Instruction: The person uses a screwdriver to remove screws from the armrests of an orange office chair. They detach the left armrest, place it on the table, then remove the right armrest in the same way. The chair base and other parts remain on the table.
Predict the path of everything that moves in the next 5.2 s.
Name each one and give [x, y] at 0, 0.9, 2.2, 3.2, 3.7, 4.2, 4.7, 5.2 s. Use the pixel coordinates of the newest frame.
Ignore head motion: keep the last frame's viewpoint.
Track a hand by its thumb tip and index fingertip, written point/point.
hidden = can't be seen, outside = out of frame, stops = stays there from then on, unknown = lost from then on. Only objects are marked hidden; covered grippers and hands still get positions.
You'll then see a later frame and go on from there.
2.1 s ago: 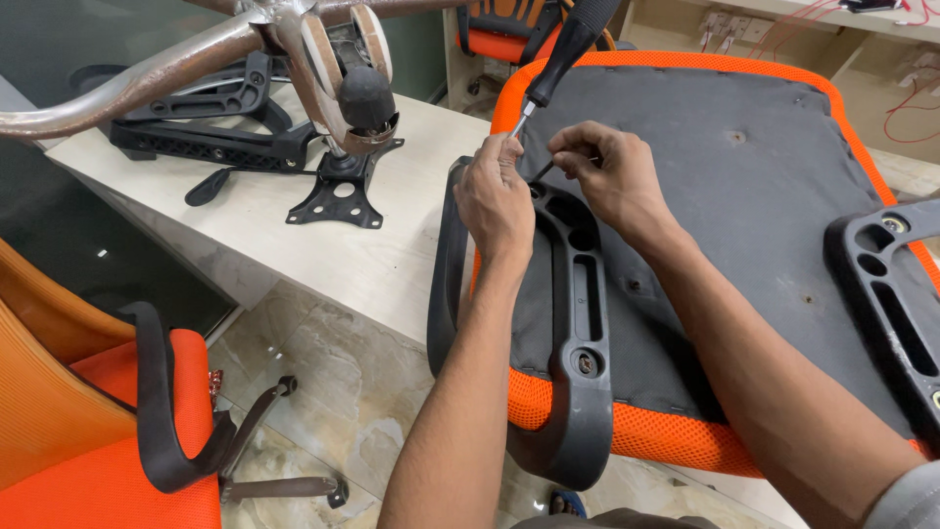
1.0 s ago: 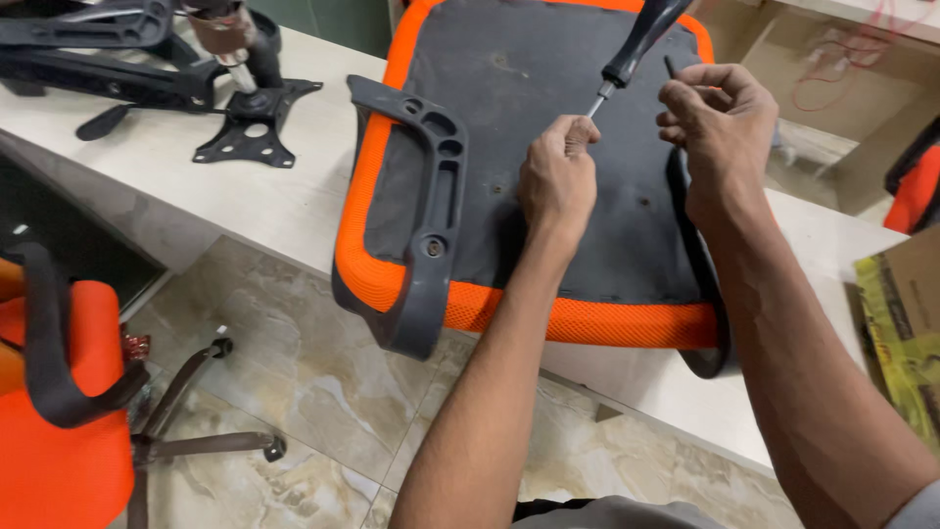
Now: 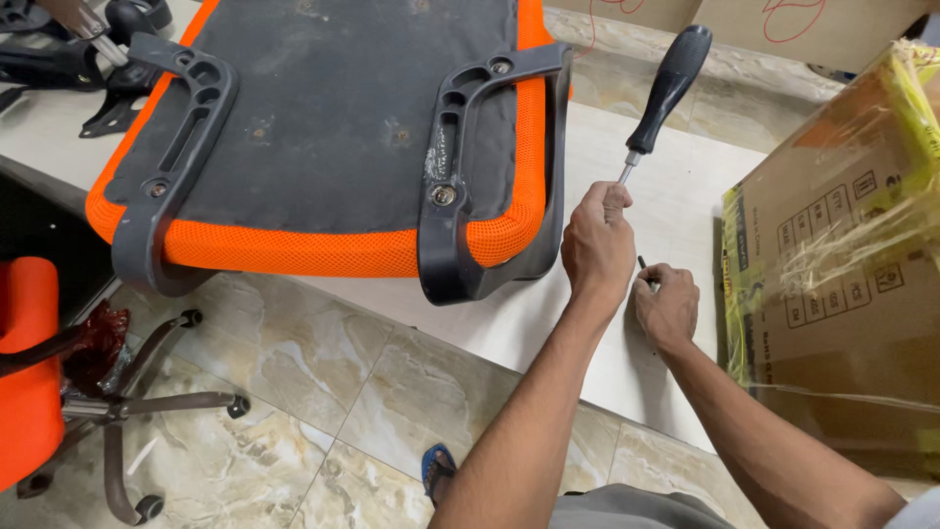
black-handled screwdriver: [646, 132] [204, 16] [52, 58] outside outside outside outside outside
black screw: [643, 266] [446, 307] hidden hidden hidden hidden hidden hidden
left hand: [617, 188]/[626, 204] [193, 123]/[237, 123] [80, 113]/[119, 150] [124, 186]/[140, 175] [120, 188]/[139, 175] [127, 183]/[140, 164] [122, 178]/[139, 173] [111, 184]/[127, 167]
right hand: [639, 281]/[642, 278] [163, 26]/[185, 21] [13, 43]/[54, 41] outside outside outside/[29, 72] outside outside

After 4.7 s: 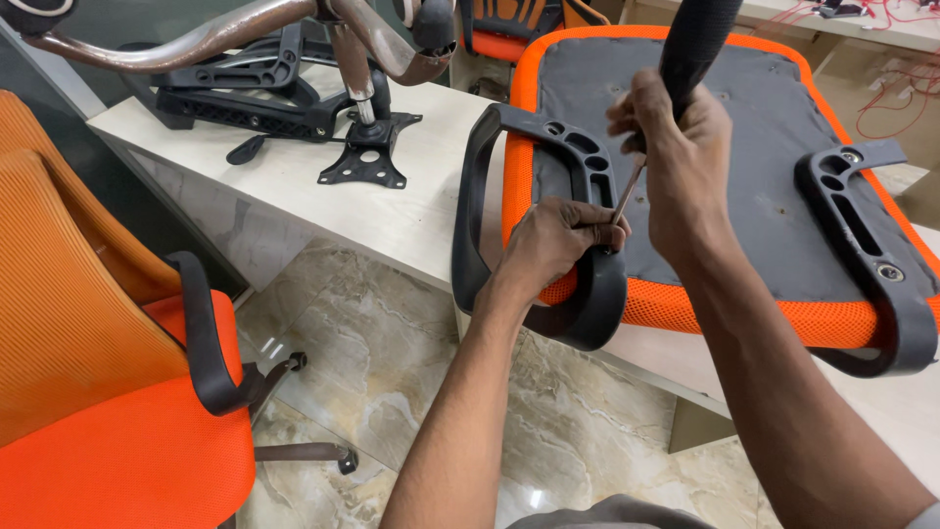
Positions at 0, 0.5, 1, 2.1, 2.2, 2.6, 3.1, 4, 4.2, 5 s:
black-handled screwdriver: [665, 106] [678, 103] [684, 108] [667, 103] [669, 101] [664, 115] [713, 116] [689, 101] [695, 100] [718, 107]
left hand: [622, 230]/[624, 227] [632, 234]/[633, 222] [632, 228]/[631, 219] [634, 222]/[638, 217] [632, 221]/[635, 221] [622, 226]/[618, 220] [558, 202]/[544, 232] [555, 208]/[532, 231] [548, 207]/[533, 227] [547, 208]/[530, 233]
right hand: [667, 80]/[651, 113] [642, 58]/[672, 107] [667, 24]/[674, 84] [638, 43]/[662, 66] [652, 51]/[672, 72] [645, 56]/[672, 94] [707, 40]/[721, 79] [786, 26]/[710, 98] [800, 25]/[720, 110] [740, 45]/[733, 65]

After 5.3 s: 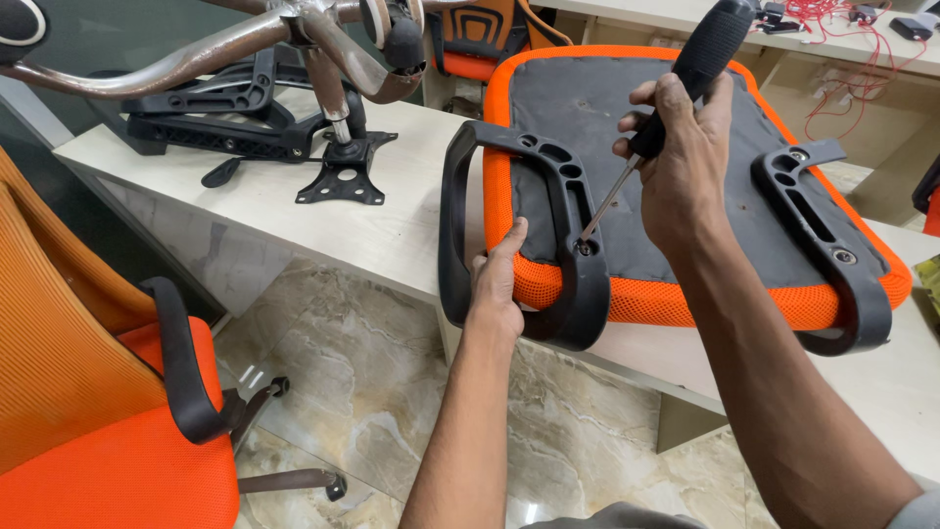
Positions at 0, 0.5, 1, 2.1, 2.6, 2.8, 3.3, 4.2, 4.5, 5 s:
black-handled screwdriver: [662, 118] [666, 124] [670, 126] [672, 133] [635, 116] [662, 129] [632, 117] [646, 117] [658, 131] [641, 114]
right hand: [669, 76]/[679, 80] [659, 86]/[696, 73] [662, 90]/[699, 78] [676, 59]/[672, 112] [663, 78]/[634, 94] [704, 60]/[666, 107] [689, 73]/[621, 101] [664, 52]/[646, 68] [638, 54]/[656, 77] [651, 38]/[654, 63]

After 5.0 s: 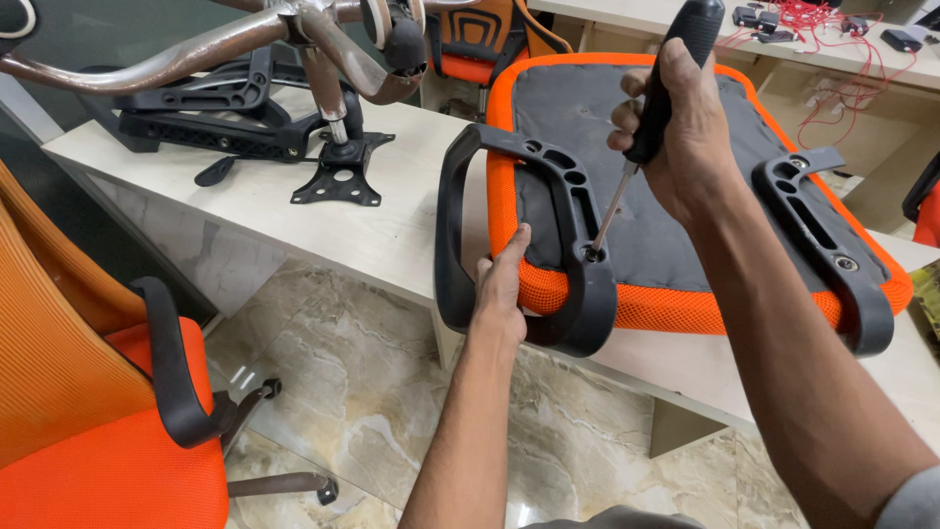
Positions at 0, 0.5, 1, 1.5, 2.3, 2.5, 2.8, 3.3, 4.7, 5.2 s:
black-handled screwdriver: [652, 121] [652, 126] [654, 118] [652, 128] [697, 148] [694, 147] [692, 148] [686, 144] [626, 124] [655, 130]
right hand: [665, 44]/[666, 70] [671, 36]/[650, 76] [688, 47]/[660, 70] [674, 29]/[650, 80] [714, 58]/[724, 84] [711, 63]/[724, 84] [706, 64]/[726, 77] [696, 60]/[722, 70] [713, 13]/[630, 89] [661, 31]/[662, 94]

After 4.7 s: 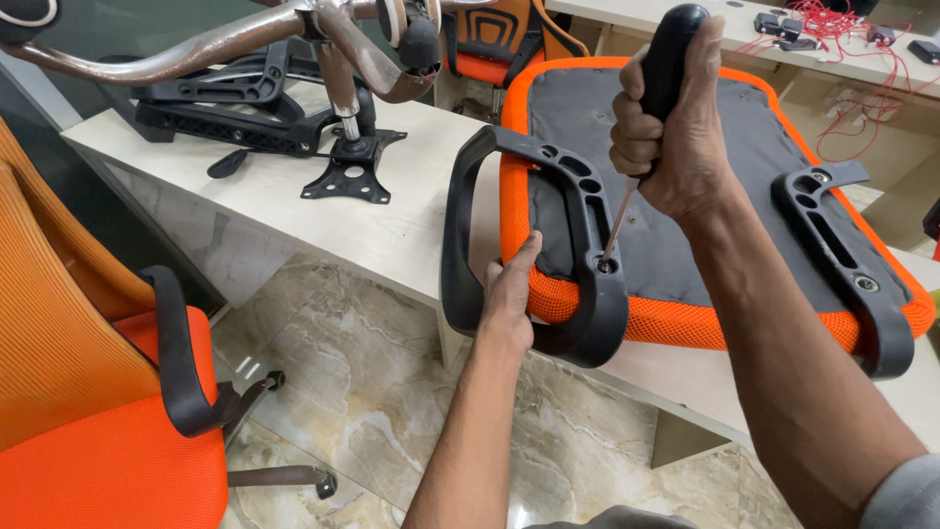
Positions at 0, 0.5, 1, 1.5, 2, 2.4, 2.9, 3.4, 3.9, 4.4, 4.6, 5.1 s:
black-handled screwdriver: [646, 132] [676, 139] [662, 138] [654, 138] [689, 149] [672, 136] [677, 140] [676, 140] [653, 132] [671, 139] [684, 139] [700, 149]
right hand: [740, 24]/[652, 98] [686, 40]/[684, 103] [679, 69]/[671, 78] [639, 73]/[664, 106] [711, 61]/[709, 85] [745, 44]/[670, 101] [674, 51]/[684, 96] [701, 59]/[703, 71] [684, 38]/[655, 73] [783, 26]/[682, 86] [789, 58]/[688, 111] [740, 58]/[724, 93]

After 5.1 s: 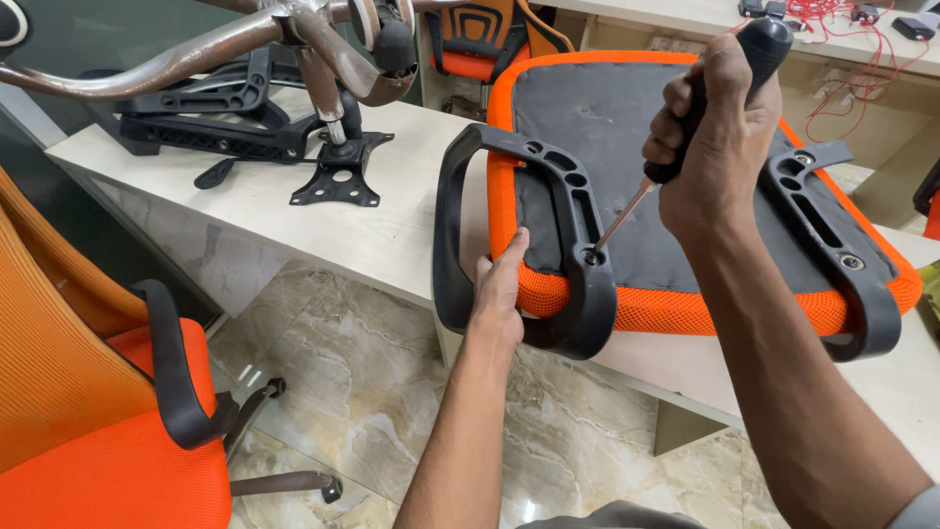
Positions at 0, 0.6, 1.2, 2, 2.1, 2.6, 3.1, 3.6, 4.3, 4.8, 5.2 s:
black-handled screwdriver: [683, 138] [682, 143] [668, 131] [671, 142] [676, 143] [678, 131] [676, 136] [680, 137] [652, 141] [667, 134] [650, 126]
right hand: [720, 41]/[706, 79] [723, 45]/[702, 82] [705, 46]/[695, 47] [686, 55]/[705, 58] [697, 44]/[710, 55] [741, 41]/[714, 44] [720, 35]/[712, 61] [734, 46]/[703, 59] [718, 36]/[663, 89] [712, 14]/[693, 67] [683, 53]/[668, 71]

